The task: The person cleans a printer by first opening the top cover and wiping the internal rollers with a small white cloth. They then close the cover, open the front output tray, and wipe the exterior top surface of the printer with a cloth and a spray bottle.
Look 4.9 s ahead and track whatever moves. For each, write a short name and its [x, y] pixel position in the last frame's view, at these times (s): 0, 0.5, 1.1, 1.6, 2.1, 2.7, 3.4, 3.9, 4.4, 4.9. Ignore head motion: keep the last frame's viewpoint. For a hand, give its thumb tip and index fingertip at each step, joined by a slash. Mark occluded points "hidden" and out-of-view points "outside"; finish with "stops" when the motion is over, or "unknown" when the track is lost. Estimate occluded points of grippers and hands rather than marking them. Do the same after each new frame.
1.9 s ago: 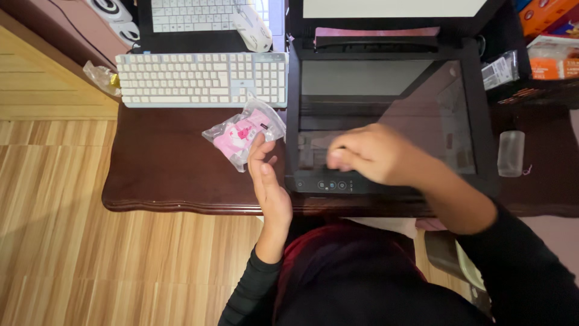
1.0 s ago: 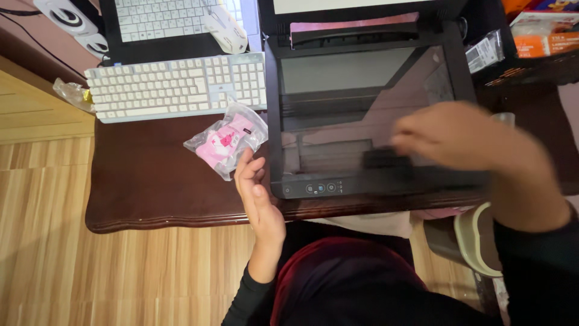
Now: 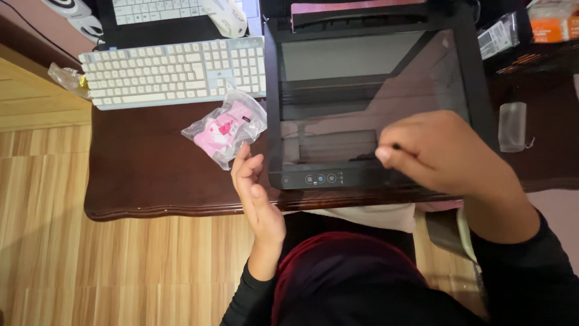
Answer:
small black brush: [395, 148] [349, 176] [319, 150] [315, 168] [289, 167] [324, 153] [322, 140] [450, 140] [478, 144] [500, 147]
left hand: [254, 186]/[258, 156] [251, 188]/[257, 159] [248, 191]/[257, 162] [249, 194]/[258, 164] [250, 192]/[259, 163] [252, 191]/[262, 162] [258, 189]/[264, 161] [295, 181]/[301, 148] [326, 173]/[330, 145] [326, 172]/[333, 147]
right hand: [375, 152]/[384, 158] [344, 165]/[349, 165] [308, 157]/[309, 154] [302, 146]/[309, 146] [280, 152]/[288, 146] [316, 125]/[321, 131] [335, 118]/[331, 124] [502, 107]/[486, 128] [535, 131]/[524, 141] [550, 121]/[535, 143]

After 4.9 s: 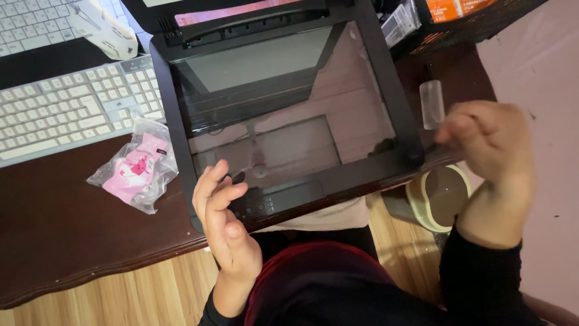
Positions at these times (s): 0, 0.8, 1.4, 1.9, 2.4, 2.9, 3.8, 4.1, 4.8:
small black brush: [412, 140] [456, 184] [414, 206] [385, 196] [378, 211] [332, 202] [295, 218] [252, 214] [231, 198]
left hand: [230, 226]/[243, 185] [231, 224]/[243, 186] [258, 223]/[267, 190] [257, 226]/[268, 192] [188, 252]/[209, 218] [150, 274]/[172, 237] [144, 284]/[167, 245] [151, 278]/[173, 242] [140, 283]/[165, 243]
right hand: [447, 110]/[441, 131] [506, 195]/[476, 189] [425, 197]/[421, 196] [424, 209]/[416, 204] [399, 240]/[395, 222] [345, 207]/[349, 202] [328, 232]/[327, 221] [265, 210]/[274, 209] [227, 175]/[234, 179]

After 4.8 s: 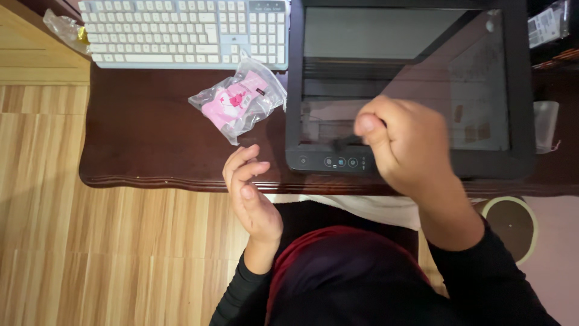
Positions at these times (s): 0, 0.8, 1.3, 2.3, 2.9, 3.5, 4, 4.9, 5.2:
small black brush: [348, 141] [318, 137] [325, 168] [391, 200] outside outside outside outside outside
printer scanner lid: hidden hidden hidden outside outside outside outside [419, 32] [419, 32]
left hand: [244, 188]/[265, 165] [248, 185]/[270, 164] [249, 182]/[272, 161] [276, 160]/[272, 130] outside outside [289, 38]/outside [279, 143]/[268, 107] [309, 181]/[281, 125]
right hand: [356, 118]/[356, 125] [326, 123]/[320, 123] [342, 141]/[339, 154] [414, 223]/[409, 212] outside outside outside [566, 192]/[561, 187] [552, 190]/[550, 185]

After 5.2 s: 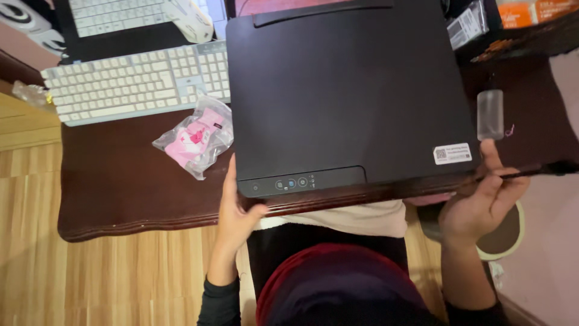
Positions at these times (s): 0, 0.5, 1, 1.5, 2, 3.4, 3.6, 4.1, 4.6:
small black brush: [534, 172] [495, 163] [475, 90] [396, 155] hidden [342, 160] [314, 162] [282, 168] [376, 152]
black printer: [351, 104] [349, 100] [337, 64] [346, 79] stops
left hand: [270, 205]/[238, 156] [276, 192]/[259, 176] [274, 155]/[250, 132] [253, 155]/[245, 143] [245, 156]/[247, 147] [244, 157]/[248, 148] [244, 157]/[249, 148] [242, 156]/[247, 147] [262, 168]/[260, 162]
right hand: [496, 177]/[494, 172] [485, 162]/[483, 161] [462, 99]/[462, 96] [418, 168]/[418, 167] [303, 177]/[299, 173] [347, 176]/[343, 177] [319, 179]/[316, 179] [292, 187]/[287, 184] [377, 171]/[370, 166]

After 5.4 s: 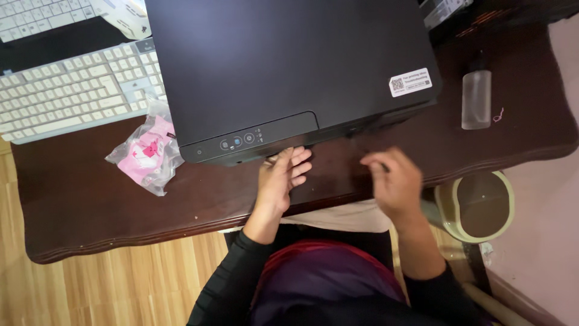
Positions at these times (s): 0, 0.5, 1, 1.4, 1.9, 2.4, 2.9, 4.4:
small black brush: [360, 147] [390, 153] [363, 167] [353, 181] [341, 143] [350, 177] [277, 164] [329, 236]
black printer output tray: [303, 145] [310, 160] [317, 174] [318, 173] [324, 184] [319, 186] stops
left hand: [289, 147]/[301, 149] [296, 177]/[307, 179] [311, 207]/[323, 208] [288, 208]/[297, 207] [296, 226]/[303, 230] [283, 219]/[288, 217] [234, 174]/[248, 189] [228, 178]/[243, 179]
right hand: [371, 157]/[367, 156] [411, 156]/[400, 160] [369, 169]/[363, 171] [373, 177]/[370, 177] [350, 162]/[345, 150] [365, 169]/[363, 174] [293, 181]/[290, 173] [340, 211]/[341, 219]

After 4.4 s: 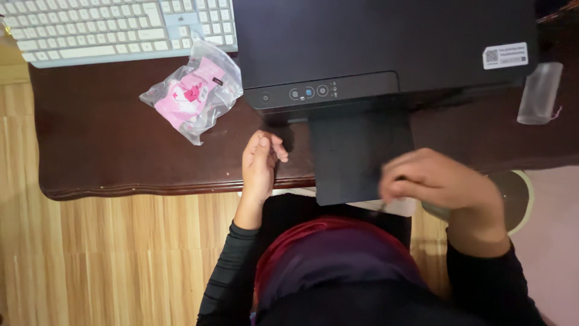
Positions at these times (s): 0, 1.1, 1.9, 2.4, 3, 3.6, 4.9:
small black brush: [380, 206] hidden [477, 124] [445, 123] [409, 134] stops
clear plastic pouch with pink contents: [192, 92] [192, 92] [192, 92] [196, 94] [196, 125] [265, 170] [295, 178]
small white cloth: hidden hidden hidden hidden [180, 110] [260, 159] [293, 165]
left hand: [264, 138]/[277, 142] [313, 148]/[306, 165] [293, 153]/[295, 167] [196, 116]/[140, 103] [185, 138]/[168, 122] [258, 193]/[236, 146] [274, 173]/[275, 169]
right hand: [390, 184]/[386, 193] [487, 162]/[467, 166] [470, 139]/[472, 140] [444, 147]/[447, 135] [341, 160]/[328, 147] [297, 164]/[295, 141] [315, 169]/[322, 156]

